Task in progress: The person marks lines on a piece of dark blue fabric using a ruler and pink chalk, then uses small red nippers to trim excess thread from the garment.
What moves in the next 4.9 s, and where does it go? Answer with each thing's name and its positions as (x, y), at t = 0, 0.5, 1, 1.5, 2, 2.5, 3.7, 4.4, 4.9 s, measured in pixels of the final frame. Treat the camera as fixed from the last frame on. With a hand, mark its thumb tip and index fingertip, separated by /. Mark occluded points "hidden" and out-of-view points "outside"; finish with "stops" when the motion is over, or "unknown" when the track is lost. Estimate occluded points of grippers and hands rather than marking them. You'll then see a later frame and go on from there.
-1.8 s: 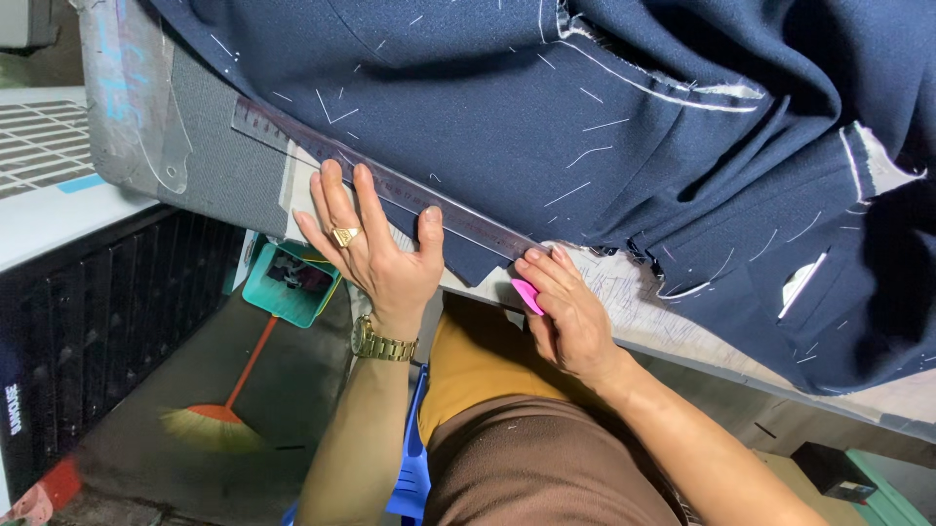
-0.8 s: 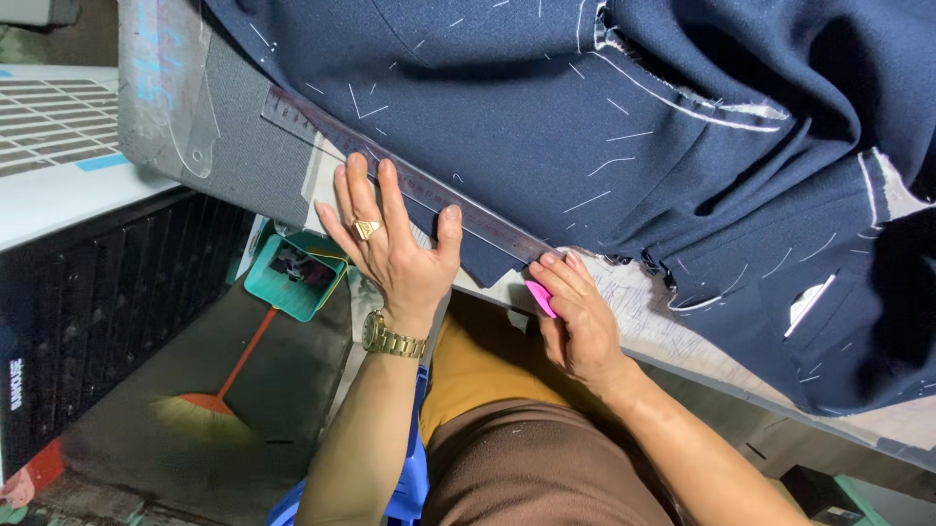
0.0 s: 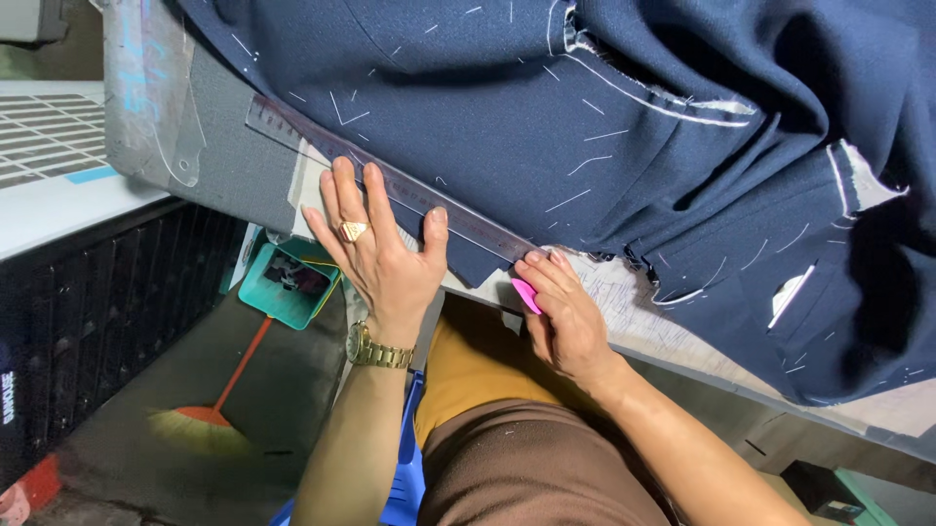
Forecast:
clear plastic ruler: (398, 183) (385, 185) (356, 180) (338, 167) (373, 187) (423, 243) (506, 275) (513, 269) (513, 268)
pink tailor's chalk: (525, 295) (514, 287) (329, 131) (330, 129) (482, 215) (639, 299) (550, 352) (524, 349) (524, 346)
left hand: (439, 208)/(371, 169) (464, 230)/(360, 170) (423, 255)/(371, 213) (403, 254)/(389, 248) (455, 231)/(357, 173) (489, 292)/(412, 220) (485, 313)/(537, 264) stops
right hand: (518, 304)/(531, 298) (519, 297)/(508, 278) (335, 148)/(339, 141) (342, 148)/(354, 140) (487, 228)/(512, 233) (638, 319)/(643, 313) (550, 358)/(554, 346) (527, 353)/(529, 346) (526, 351)/(531, 345)

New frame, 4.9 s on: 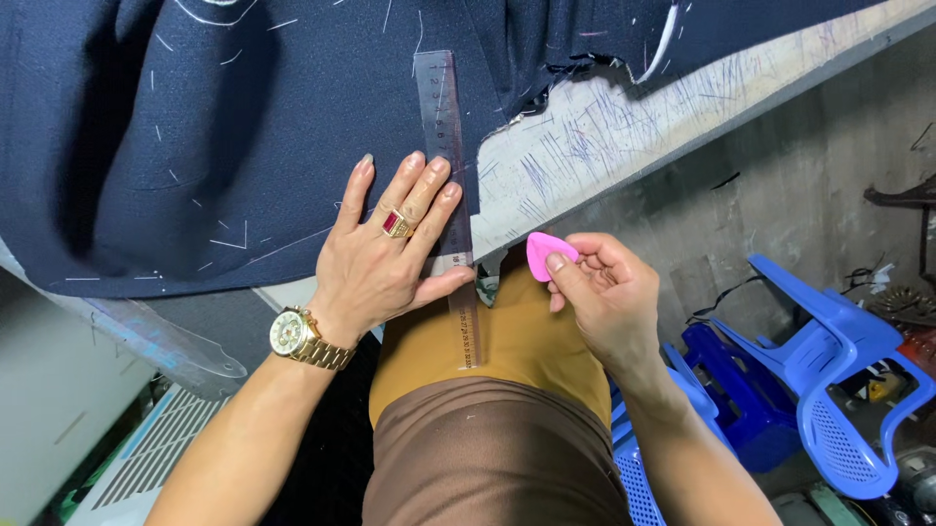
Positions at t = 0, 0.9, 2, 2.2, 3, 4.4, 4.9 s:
clear plastic ruler: (452, 210) (449, 212) (446, 212) (447, 214) (403, 237) (189, 299) (189, 299)
pink tailor's chalk: (548, 254) (537, 240) (472, 143) (472, 192) (654, 258) hidden outside
left hand: (475, 265)/(462, 186) (470, 264)/(457, 187) (465, 265)/(450, 187) (465, 265)/(450, 186) (442, 260)/(382, 217) unknown
right hand: (552, 257)/(556, 246) (540, 243)/(550, 235) (474, 154)/(478, 148) (475, 206)/(478, 206) (662, 266)/(662, 262) outside (297, 315)/(356, 293)

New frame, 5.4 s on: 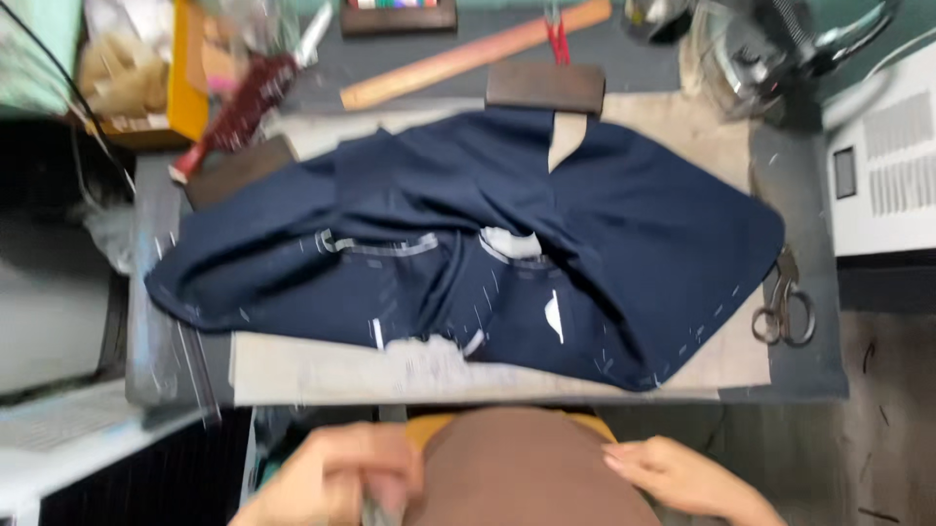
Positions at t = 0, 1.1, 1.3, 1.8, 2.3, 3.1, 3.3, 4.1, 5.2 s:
small red thread nippers: (557, 35) (557, 35) (557, 35) (557, 35) (557, 35) (557, 35) (557, 35) (557, 35) (424, 257)
right hand: (609, 452)/(607, 482) (680, 416)/(662, 411) (638, 438)/(627, 422) outside/(562, 514) (529, 351)/(521, 401) (490, 404)/(492, 437) (492, 402)/(495, 436) (522, 178)/(518, 197) (444, 239)/(422, 260)

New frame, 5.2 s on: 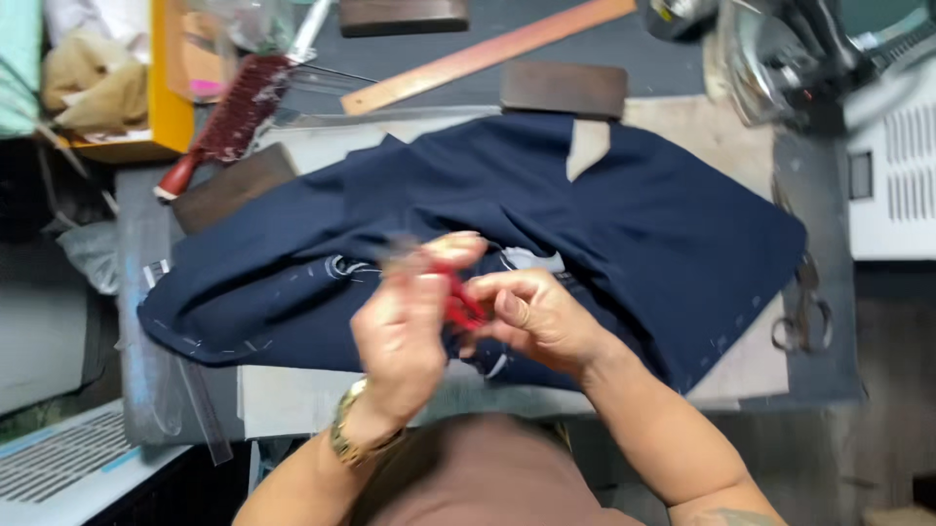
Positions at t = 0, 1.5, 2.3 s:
small red thread nippers: (453, 292) (515, 398) (511, 393)
left hand: (426, 279)/(452, 262) (538, 442)/(557, 414) (527, 439)/(547, 406)
right hand: (490, 291)/(462, 308) (581, 427)/(565, 482) (577, 427)/(567, 495)

